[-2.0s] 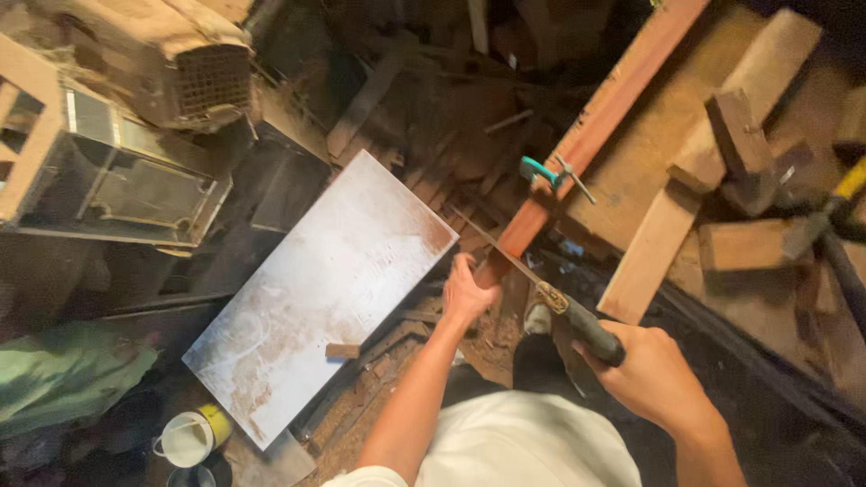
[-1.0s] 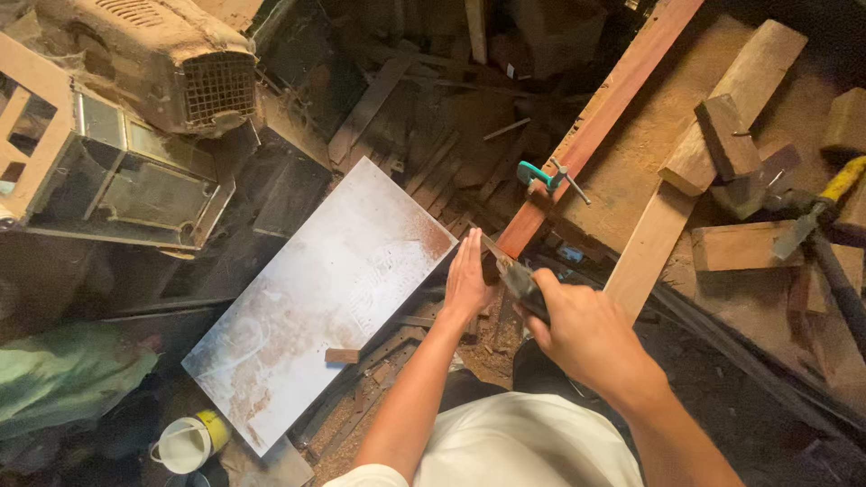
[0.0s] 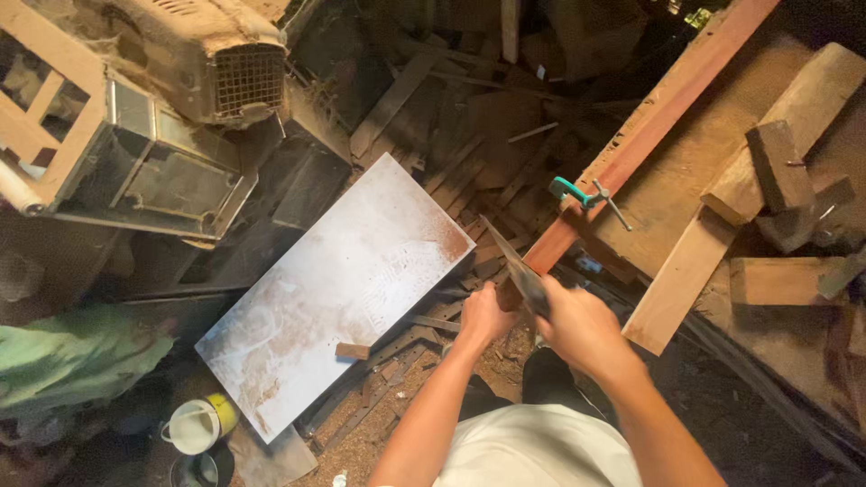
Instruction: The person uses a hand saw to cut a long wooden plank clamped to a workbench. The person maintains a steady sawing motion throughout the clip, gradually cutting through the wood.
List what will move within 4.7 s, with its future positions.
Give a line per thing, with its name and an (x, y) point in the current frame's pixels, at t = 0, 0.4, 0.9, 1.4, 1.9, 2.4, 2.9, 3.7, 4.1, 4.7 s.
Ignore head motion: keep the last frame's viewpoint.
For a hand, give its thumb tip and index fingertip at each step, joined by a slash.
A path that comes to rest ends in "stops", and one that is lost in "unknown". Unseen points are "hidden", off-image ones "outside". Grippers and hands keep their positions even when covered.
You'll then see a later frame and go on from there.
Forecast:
hand saw with dark handle: (520, 272) (537, 283) (514, 263) (504, 256) (519, 272) (560, 307) (518, 271) (550, 288) stops
left hand: (519, 313)/(494, 295) (519, 308)/(495, 295) (520, 310)/(497, 295) (516, 308)/(493, 293) (511, 309)/(491, 291) (512, 308)/(491, 293) (512, 308)/(491, 291) (527, 300)/(489, 245) (522, 298)/(499, 241) (523, 293)/(494, 242)
right hand: (535, 315)/(543, 290) (566, 345)/(578, 325) (531, 305)/(534, 281) (510, 284)/(519, 268) (546, 329)/(552, 304) (601, 386)/(605, 359) (535, 314)/(536, 293) (576, 337)/(592, 323) (580, 360)/(575, 329) (593, 355)/(593, 318)

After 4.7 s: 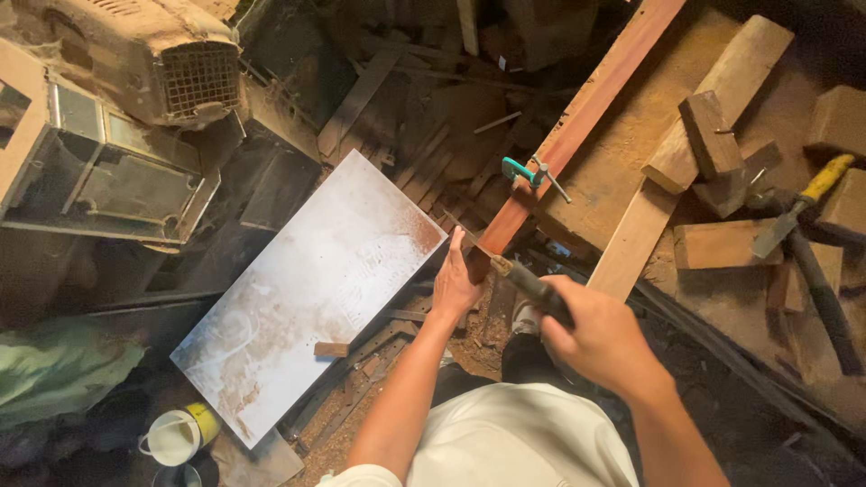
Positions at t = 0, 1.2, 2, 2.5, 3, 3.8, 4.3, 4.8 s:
hand saw with dark handle: (499, 264) (507, 276) (531, 288) (523, 269) (534, 281) (544, 285) (561, 300) (555, 295)
left hand: (487, 276)/(456, 228) (475, 288)/(459, 260) (463, 282)/(452, 266) (458, 276)/(452, 261) (458, 274)/(455, 266) (454, 270)/(449, 262) (458, 277)/(452, 265) (460, 276)/(456, 265)
right hand: (543, 322)/(541, 287) (537, 329)/(544, 317) (573, 343)/(584, 343) (563, 320)/(565, 316) (580, 331)/(584, 328) (585, 335)/(593, 336) (599, 339)/(604, 339) (599, 343)/(599, 338)

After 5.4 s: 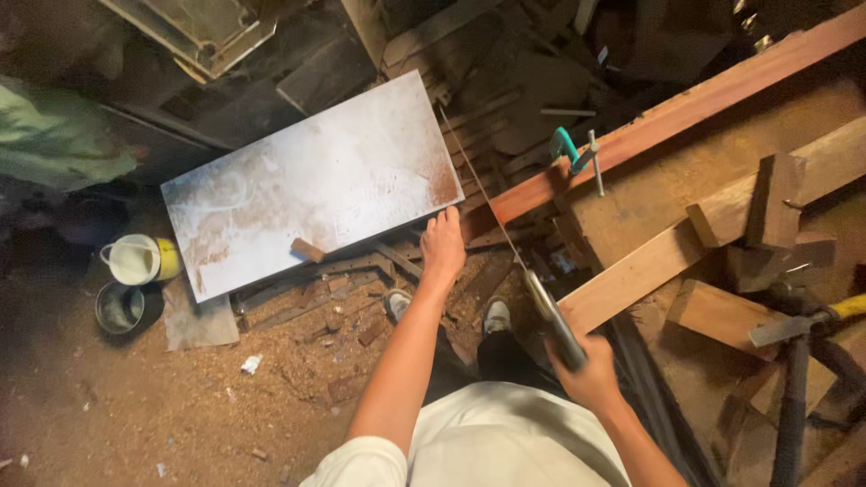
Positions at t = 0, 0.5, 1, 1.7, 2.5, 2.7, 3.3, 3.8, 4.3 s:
hand saw with dark handle: (526, 272) (517, 255) (499, 235) (517, 255) (538, 300) (500, 235) (499, 234) (503, 244) (516, 268)
right hand: (550, 344)/(554, 345) (536, 327)/(539, 324) (516, 302)/(522, 299) (539, 330)/(542, 329) (555, 360)/(557, 359) (510, 305)/(517, 308) (511, 295)/(521, 299) (521, 311)/(531, 312) (536, 330)/(543, 334)

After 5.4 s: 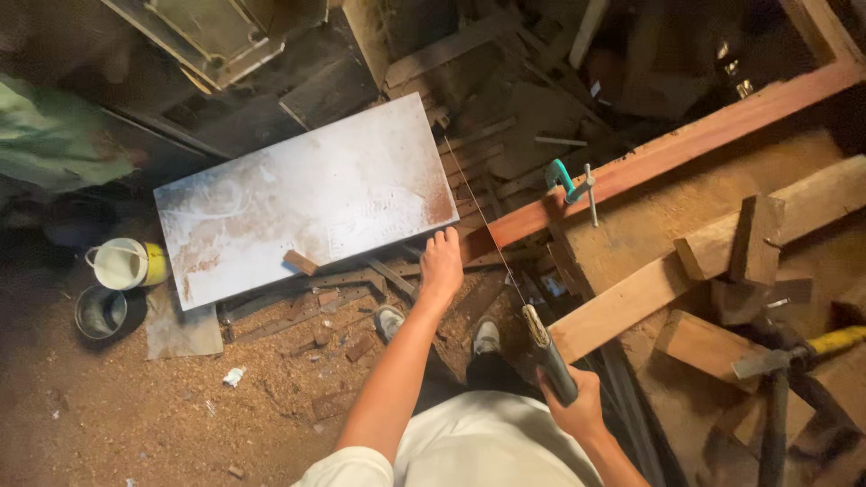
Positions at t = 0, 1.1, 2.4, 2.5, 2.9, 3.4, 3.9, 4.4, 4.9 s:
hand saw with dark handle: (528, 310) (511, 269) (507, 268) (524, 307) (495, 253) (492, 259) (512, 288) (507, 275) (487, 248)
right hand: (541, 373)/(545, 379) (525, 337)/(531, 340) (518, 337)/(523, 336) (532, 368)/(537, 371) (504, 311)/(511, 309) (499, 325)/(506, 322) (524, 356)/(532, 357) (520, 342)/(527, 339) (493, 314)/(502, 309)

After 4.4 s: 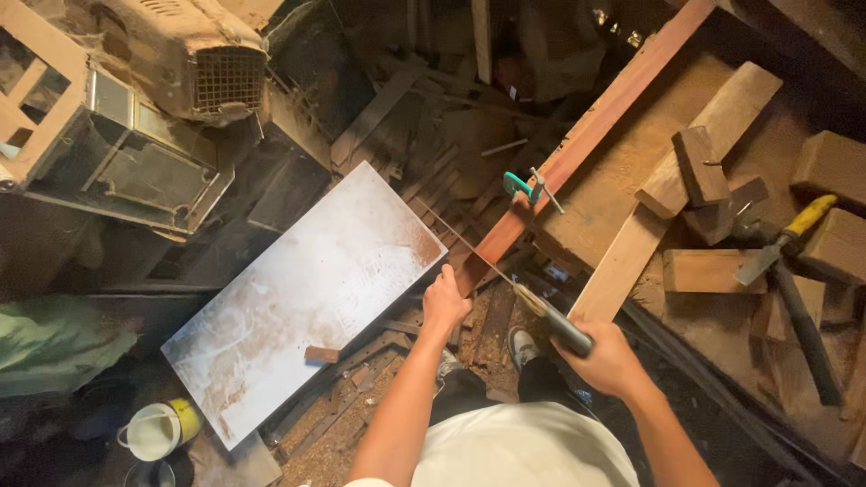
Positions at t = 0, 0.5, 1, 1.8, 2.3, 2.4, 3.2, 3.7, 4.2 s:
hand saw with dark handle: (520, 289) (492, 273) (474, 258) (474, 256) (469, 255) (472, 257) (475, 259) (475, 261) (521, 303)
right hand: (557, 344)/(561, 339) (523, 330)/(528, 321) (503, 305)/(509, 302) (514, 315)/(510, 303) (495, 302)/(499, 299) (497, 300)/(501, 299) (500, 304)/(504, 302) (498, 305)/(501, 299) (550, 358)/(555, 353)

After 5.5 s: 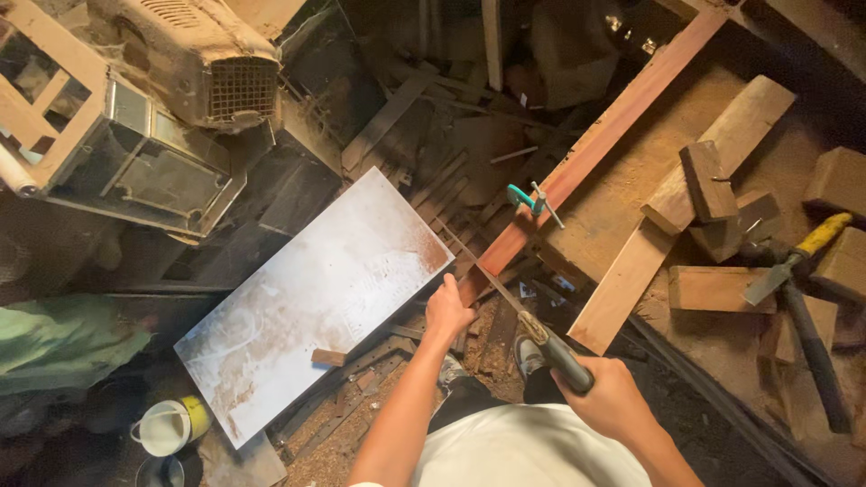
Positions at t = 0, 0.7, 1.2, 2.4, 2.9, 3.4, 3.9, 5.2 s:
hand saw with dark handle: (526, 318) (532, 325) (497, 289) (491, 283) (527, 316) (532, 315) (480, 276) (496, 289)
right hand: (556, 377)/(561, 374) (562, 387)/(569, 382) (526, 347)/(527, 337) (519, 336)/(520, 327) (559, 374)/(562, 363) (562, 377)/(574, 380) (509, 329)/(508, 319) (525, 344)/(528, 336)

